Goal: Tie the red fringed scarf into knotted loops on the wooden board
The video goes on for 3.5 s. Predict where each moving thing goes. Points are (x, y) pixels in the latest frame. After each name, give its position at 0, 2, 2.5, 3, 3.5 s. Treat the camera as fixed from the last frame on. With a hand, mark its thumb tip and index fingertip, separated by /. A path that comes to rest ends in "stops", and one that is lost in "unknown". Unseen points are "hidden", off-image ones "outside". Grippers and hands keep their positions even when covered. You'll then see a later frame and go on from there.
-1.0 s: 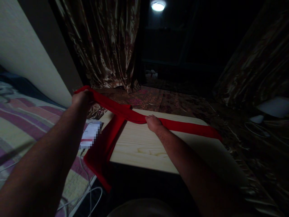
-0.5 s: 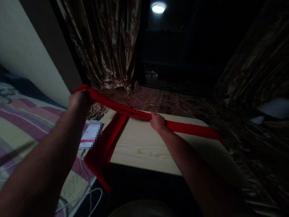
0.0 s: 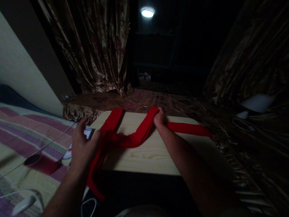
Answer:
red fringed scarf: (149, 121) (154, 125) (144, 124) (150, 123) (151, 122)
left hand: (102, 130)/(89, 118) (138, 118)/(138, 116) (134, 121)/(128, 113) (134, 123)/(129, 117) (135, 125)/(132, 117)
right hand: (156, 111)/(155, 109) (161, 146)/(154, 137) (159, 140)/(159, 135) (155, 131)/(154, 129) (162, 121)/(159, 121)

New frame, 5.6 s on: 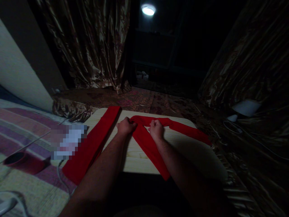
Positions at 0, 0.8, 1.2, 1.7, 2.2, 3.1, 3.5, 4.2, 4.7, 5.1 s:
red fringed scarf: (145, 121) (149, 121) (151, 120) (150, 121) (150, 120) (149, 120) stops
left hand: (136, 123)/(130, 122) (135, 124)/(131, 121) (134, 125)/(133, 121) (131, 126)/(133, 121) (130, 123)/(131, 119) (134, 124)/(136, 118) (129, 121)/(131, 118) (133, 124)/(136, 118) unknown
right hand: (153, 121)/(151, 121) (139, 131)/(140, 124) (139, 131)/(147, 117) (146, 128)/(147, 125) (149, 129)/(148, 121) (151, 129)/(153, 121) (150, 129)/(152, 118) (148, 129)/(150, 118) (148, 129)/(151, 121) (147, 128)/(146, 124)

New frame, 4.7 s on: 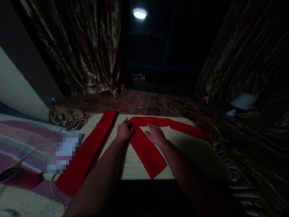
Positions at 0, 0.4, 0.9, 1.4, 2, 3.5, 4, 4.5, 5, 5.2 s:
red fringed scarf: (144, 121) (145, 121) (148, 121) (153, 121) (153, 120) (145, 121) (144, 121) (148, 122) (152, 123) (152, 123)
right hand: (146, 131)/(149, 123) (145, 131)/(144, 126) (141, 154)/(139, 138) (165, 131)/(165, 129) (175, 127)/(173, 122) (150, 128)/(146, 124) (146, 130)/(145, 128) (156, 126)/(154, 124) (179, 124)/(174, 122) (181, 125)/(177, 119)

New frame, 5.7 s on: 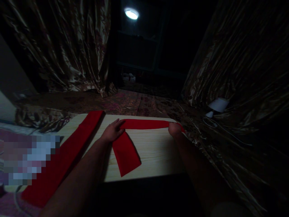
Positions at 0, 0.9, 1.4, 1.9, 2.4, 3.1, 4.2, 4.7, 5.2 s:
left hand: (124, 130)/(124, 122) (120, 128)/(116, 121) (118, 127)/(116, 125) (117, 130)/(120, 123) (121, 126)/(122, 125) (117, 129)/(121, 125) stops
right hand: (172, 126)/(169, 126) (142, 131)/(141, 122) (127, 126)/(127, 126) (131, 128)/(128, 127) (138, 131)/(141, 122) (168, 129)/(167, 121) (126, 128)/(126, 125) (149, 124)/(149, 123) (170, 124)/(168, 120)

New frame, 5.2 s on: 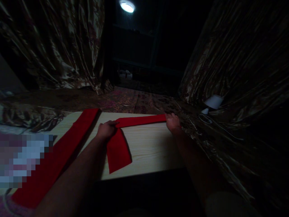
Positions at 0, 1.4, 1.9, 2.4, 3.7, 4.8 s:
right hand: (167, 121)/(165, 117) (152, 124)/(148, 118) (160, 121)/(157, 119) (148, 117)/(146, 118) unknown

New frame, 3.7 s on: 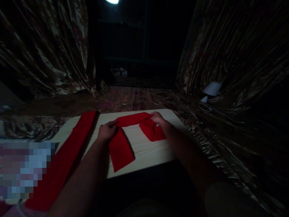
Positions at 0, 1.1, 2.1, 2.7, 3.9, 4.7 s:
left hand: (115, 126)/(117, 122) (116, 125)/(118, 122) (116, 125)/(118, 122) (116, 126)/(118, 122) (113, 122)/(111, 120) (118, 125)/(114, 122)

